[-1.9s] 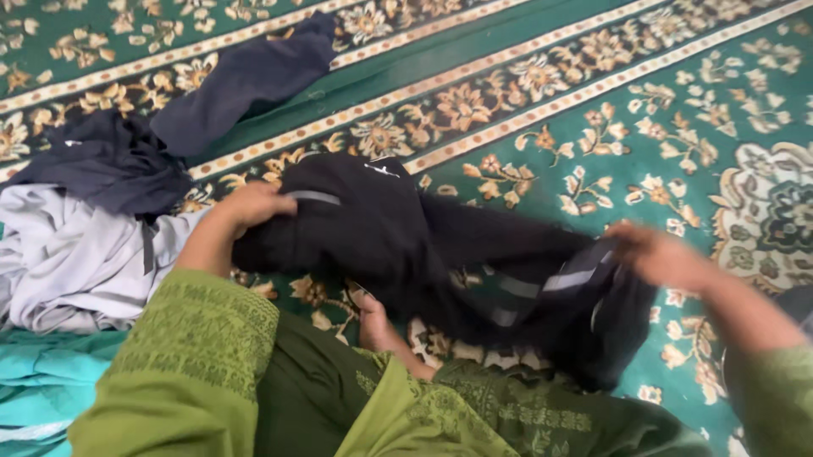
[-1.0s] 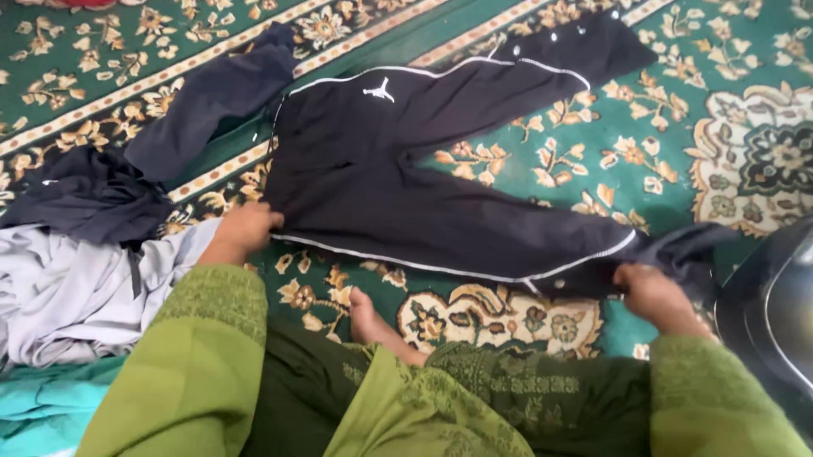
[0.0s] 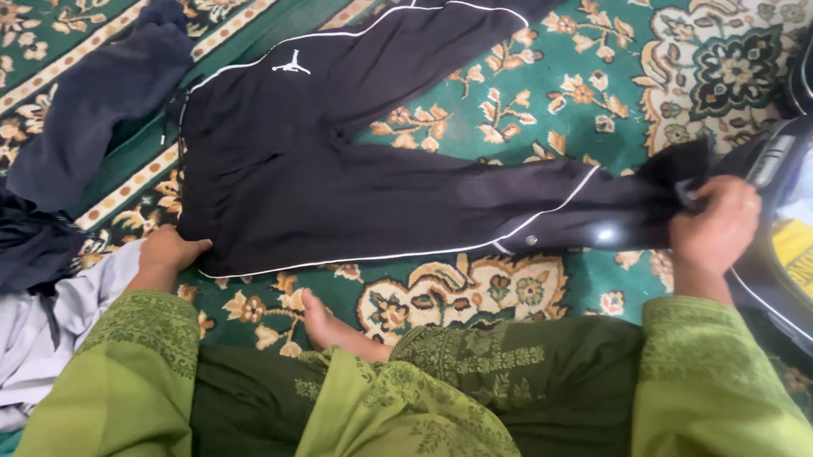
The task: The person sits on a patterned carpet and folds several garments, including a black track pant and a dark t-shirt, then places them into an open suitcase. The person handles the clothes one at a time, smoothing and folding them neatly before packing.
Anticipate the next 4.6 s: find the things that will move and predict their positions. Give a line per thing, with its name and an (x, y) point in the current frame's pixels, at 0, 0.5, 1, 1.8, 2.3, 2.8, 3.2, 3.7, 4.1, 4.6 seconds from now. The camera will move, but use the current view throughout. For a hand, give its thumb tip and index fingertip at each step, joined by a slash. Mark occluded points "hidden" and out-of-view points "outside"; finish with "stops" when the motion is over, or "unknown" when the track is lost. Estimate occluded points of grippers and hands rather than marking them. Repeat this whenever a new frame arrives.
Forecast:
black track pants with white piping: (362, 171) (357, 174) (336, 180) (338, 187) (340, 184) (337, 184) (324, 167) (343, 165) (330, 170) (324, 172)
left hand: (207, 243)/(171, 235) (179, 233)/(150, 225) (194, 199)/(182, 189) unknown
right hand: (694, 219)/(697, 203) (664, 241)/(678, 227) (637, 212)/(643, 194) (613, 215)/(626, 202) (615, 221)/(629, 206) (614, 222)/(626, 209) (625, 220)/(629, 214) (665, 185)/(695, 154) (656, 224)/(680, 214) (703, 218)/(709, 203)

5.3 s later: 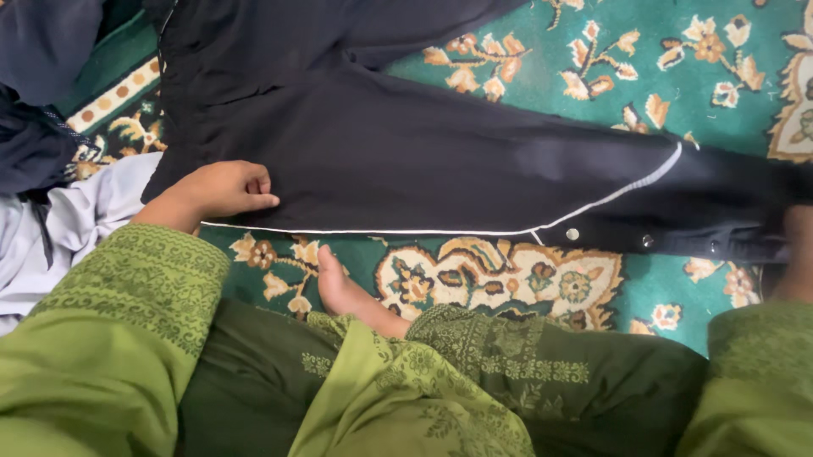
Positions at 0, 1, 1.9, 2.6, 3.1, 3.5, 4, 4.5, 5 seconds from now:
black track pants with white piping: (381, 114) (393, 114) (378, 102) (369, 97) (357, 108) (356, 98) (358, 119) (405, 140) (402, 153)
left hand: (272, 205)/(258, 197) (201, 168)/(175, 170) (226, 112)/(203, 115) (202, 82)/(185, 93) (169, 119)/(154, 121) (169, 130)/(126, 120) (298, 7)/outside (339, 129)/(357, 121) (261, 209)/(262, 185)
right hand: (750, 201)/(789, 191) (624, 251)/(626, 230) (557, 221)/(565, 157) (546, 204)/(560, 149) (530, 193)/(526, 130) (532, 192)/(527, 128) (529, 190)/(528, 131) (523, 184)/(528, 127) (494, 112)/(501, 91)

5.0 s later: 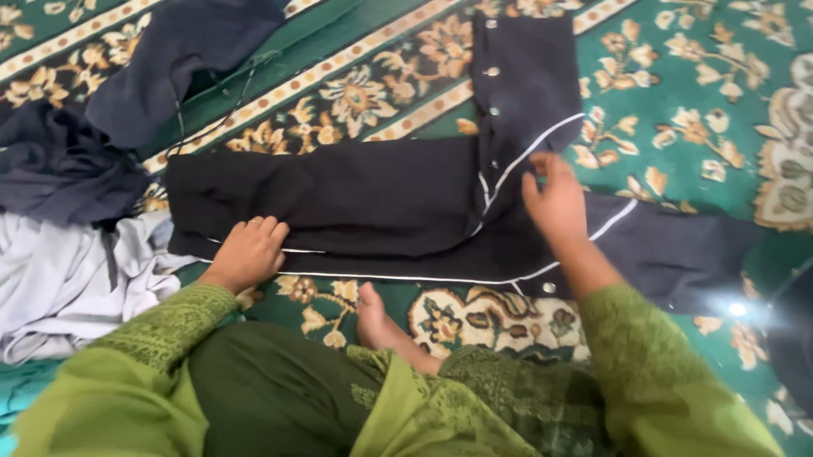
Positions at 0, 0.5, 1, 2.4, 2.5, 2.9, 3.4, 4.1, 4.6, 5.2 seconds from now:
black track pants with white piping: (432, 209) (418, 211) (452, 205) (462, 211) (464, 210) (450, 209) (455, 205) (456, 202) (389, 212) (369, 212)
left hand: (284, 254)/(289, 230) (280, 258)/(275, 240) (276, 235)/(274, 225) (281, 234)/(269, 189) (278, 240)/(262, 193) (266, 237)/(253, 191) (354, 208)/(353, 178) (466, 243)/(461, 228) (482, 220)/(484, 226) (367, 168)/(361, 169)
right hand: (526, 178)/(534, 158) (545, 113)/(557, 104) (712, 210)/(705, 213) (630, 260)/(669, 221) (630, 259)/(672, 221) (665, 254)/(703, 233) (674, 252)/(720, 252) (657, 224)/(686, 216) (467, 256)/(478, 216) (544, 204)/(551, 193)

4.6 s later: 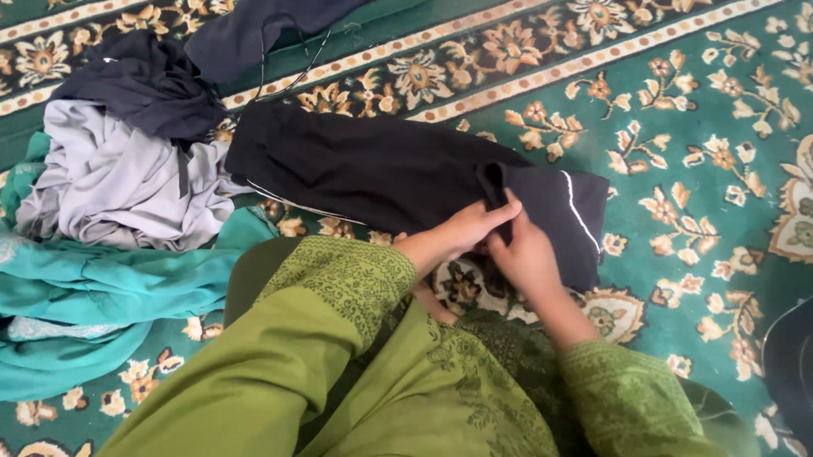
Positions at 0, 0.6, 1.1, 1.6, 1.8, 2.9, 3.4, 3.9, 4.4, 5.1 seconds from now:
black track pants with white piping: (426, 178) (403, 179) (399, 179) (524, 211) (517, 206) (495, 195) (496, 206) (496, 198) (498, 204) (507, 213)
left hand: (514, 203)/(512, 213) (411, 135)/(404, 135) (400, 158)/(393, 156) (540, 206)/(533, 202) (552, 195)/(546, 185) (421, 141)/(413, 135) (422, 164)/(412, 146) (517, 204)/(524, 166) (493, 192)/(488, 151) (383, 189)/(359, 192)
right hand: (494, 233)/(512, 197) (577, 202)/(585, 194) (535, 193)/(536, 196) (725, 256)/(742, 247) (683, 248)/(692, 239) (599, 287)/(602, 231) (609, 283)/(605, 237) (564, 201)/(577, 171) (567, 197)/(584, 170) (516, 220)/(529, 182)

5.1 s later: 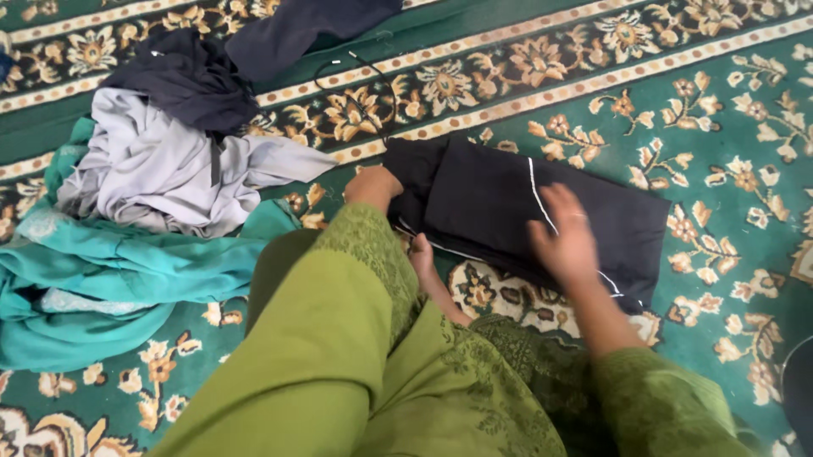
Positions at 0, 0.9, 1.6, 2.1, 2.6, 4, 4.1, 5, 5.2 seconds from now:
black track pants with white piping: (523, 218) (533, 216) (530, 211) (534, 215) (538, 215) (527, 207) stops
left hand: (405, 187)/(380, 189) (394, 141)/(407, 130) (326, 86)/(336, 84) (392, 97)/(390, 104) (452, 143)/(452, 154) (469, 196)/(475, 189) (469, 197)/(475, 188) (468, 218)/(476, 219) (468, 224)/(483, 220)
right hand: (534, 224)/(550, 187) (490, 172)/(502, 182) (486, 171)/(496, 180) (487, 168)/(493, 174) (494, 159)/(500, 156) (499, 145)/(505, 139) (498, 142)/(504, 136) (492, 141)/(495, 135) (490, 141)/(494, 135)

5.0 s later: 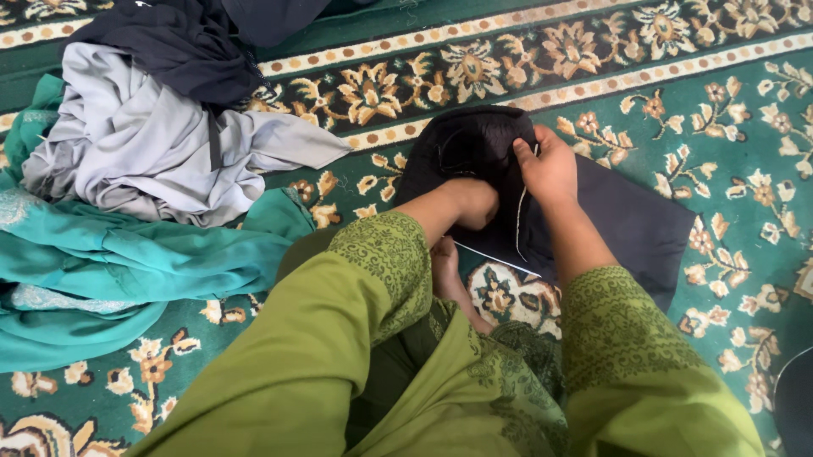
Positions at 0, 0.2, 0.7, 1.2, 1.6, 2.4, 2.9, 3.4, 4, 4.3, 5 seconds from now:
black track pants with white piping: (544, 209) (544, 208) (551, 213) (543, 211) (543, 211) (540, 215) (556, 216) (698, 270) (584, 211) (586, 215) (594, 214)
left hand: (477, 219)/(484, 219) (475, 225)/(490, 220) (451, 140)/(456, 148) (423, 171)/(406, 164) (420, 133)/(405, 116) (467, 163)/(458, 153) (510, 180)/(510, 153) (629, 241)/(611, 232) (536, 168)/(529, 168) (515, 165)/(507, 164) (569, 207)/(585, 169)
right hand: (517, 141)/(520, 133) (516, 141)/(519, 133) (488, 164)/(494, 149) (457, 234)/(460, 194) (464, 222)/(469, 198) (569, 269)/(561, 254) (650, 256)/(664, 261) (812, 285)/(809, 273) (601, 224)/(600, 197) (581, 216)/(608, 184) (578, 207)/(599, 173)

